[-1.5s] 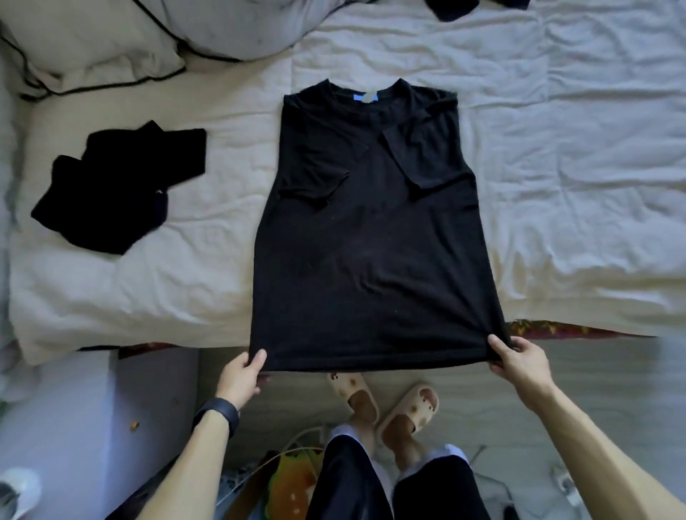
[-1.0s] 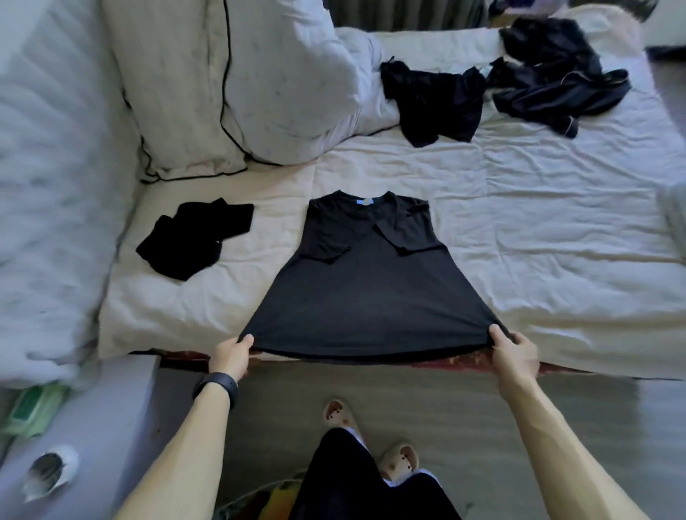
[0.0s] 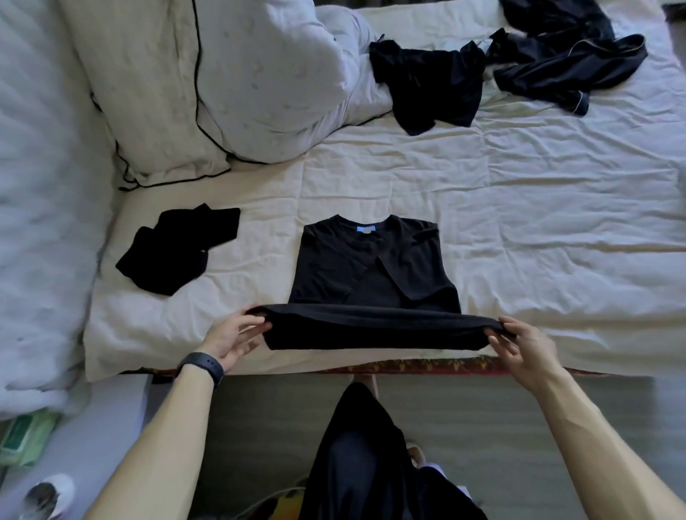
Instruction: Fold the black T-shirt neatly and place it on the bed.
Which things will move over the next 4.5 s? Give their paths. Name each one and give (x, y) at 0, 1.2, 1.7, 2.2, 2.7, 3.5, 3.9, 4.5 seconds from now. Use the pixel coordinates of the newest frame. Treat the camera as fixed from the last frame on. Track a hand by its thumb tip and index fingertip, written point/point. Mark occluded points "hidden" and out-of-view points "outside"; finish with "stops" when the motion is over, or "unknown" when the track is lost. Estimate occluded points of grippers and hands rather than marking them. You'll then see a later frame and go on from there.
black T-shirt with butterfly print: (375, 295) (375, 270) (373, 264) (374, 266) (375, 272) stops
left hand: (262, 322)/(266, 307) (299, 219)/(297, 224) (304, 228)/(294, 233) (294, 297)/(294, 309) (278, 300)/(286, 316) (314, 320)/(304, 316) (297, 320)/(290, 314) (289, 313)/(285, 316)
right hand: (505, 331)/(499, 321) (452, 221)/(453, 226) (442, 229)/(451, 236) (447, 301)/(445, 313) (466, 317)/(462, 325) (453, 323)/(452, 325) stops

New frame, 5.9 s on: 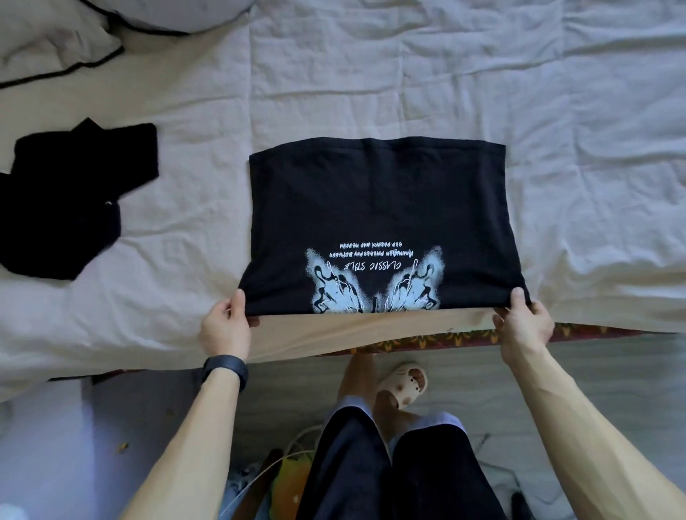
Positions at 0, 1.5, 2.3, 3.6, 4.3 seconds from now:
black T-shirt with butterfly print: (381, 225) (366, 230) (366, 230) (344, 228) (330, 239)
left hand: (235, 291)/(244, 311) (445, 268)/(437, 229) (493, 308)/(500, 274) (430, 290)/(429, 288) (251, 307)/(252, 309)
right hand: (520, 289)/(512, 295) (449, 250)/(453, 214) (560, 257)/(565, 220) (455, 174)/(450, 165) (265, 184)/(276, 177)

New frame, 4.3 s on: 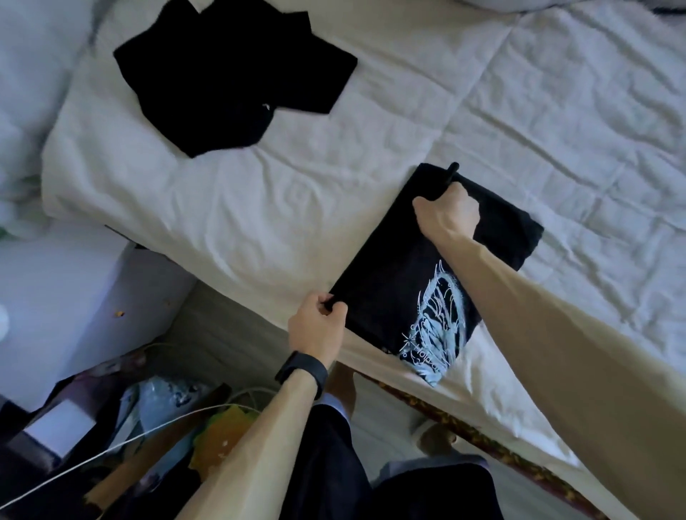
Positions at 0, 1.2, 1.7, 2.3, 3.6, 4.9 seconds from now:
black T-shirt with butterfly print: (423, 273) (421, 272) (385, 339) (409, 319) (401, 315) hidden
left hand: (336, 302)/(335, 304) (353, 291)/(344, 297) (302, 397)/(296, 387) (358, 322)/(346, 329) (393, 280)/(389, 276) unknown
right hand: (426, 201)/(439, 201) (440, 351)/(435, 350) (411, 450)/(414, 460) (492, 398)/(484, 403) (490, 335)/(485, 334) unknown

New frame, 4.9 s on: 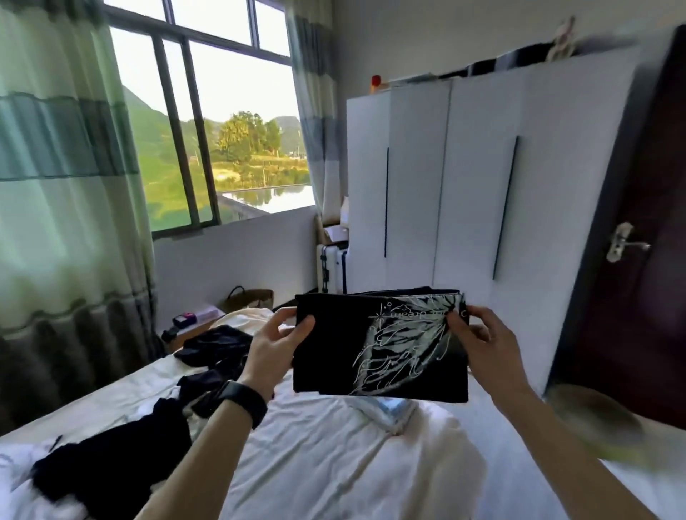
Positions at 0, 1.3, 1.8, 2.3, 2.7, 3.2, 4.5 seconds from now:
black T-shirt with butterfly print: (381, 345) (491, 224) (466, 226) (448, 285) (440, 335) (412, 346) (376, 384)
left hand: (311, 322)/(311, 316) (465, 203)/(461, 203) (444, 215)/(443, 215) (436, 285)/(437, 285) (437, 337)/(440, 340) (418, 353)/(422, 354) (373, 371)/(364, 382)
right hand: (448, 316)/(452, 310) (531, 201)/(532, 198) (494, 202)/(493, 201) (457, 257)/(453, 258) (432, 305)/(431, 308) (395, 321)/(395, 324) (363, 369)/(354, 377)

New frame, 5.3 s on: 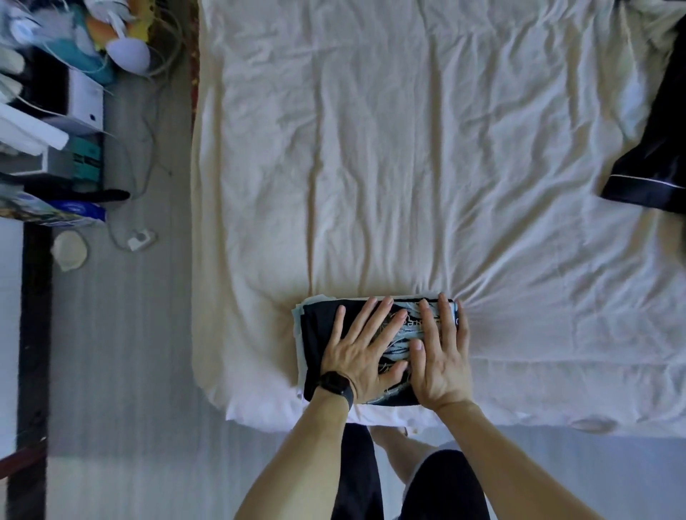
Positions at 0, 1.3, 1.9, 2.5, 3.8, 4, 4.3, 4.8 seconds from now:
left hand: (399, 358)/(396, 307) (251, 402)/(264, 371) unknown
right hand: (423, 335)/(428, 303) (449, 388)/(447, 328) unknown

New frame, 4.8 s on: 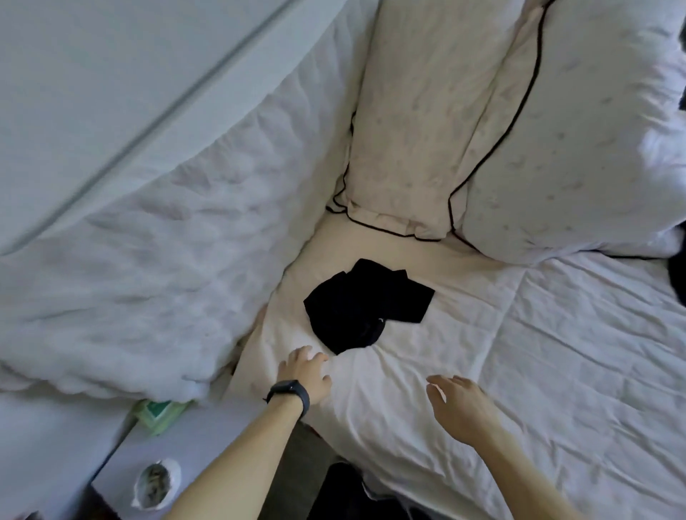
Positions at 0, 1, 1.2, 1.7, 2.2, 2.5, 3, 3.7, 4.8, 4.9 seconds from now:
small black top with cross marks: (362, 305) (373, 299) (414, 301) outside outside outside outside outside outside outside
left hand: (327, 371)/(326, 354) (353, 312)/(353, 311) (406, 296)/(415, 294) outside unknown
right hand: (433, 381)/(426, 375) (415, 403)/(419, 391) (455, 390)/(454, 386) outside outside unknown

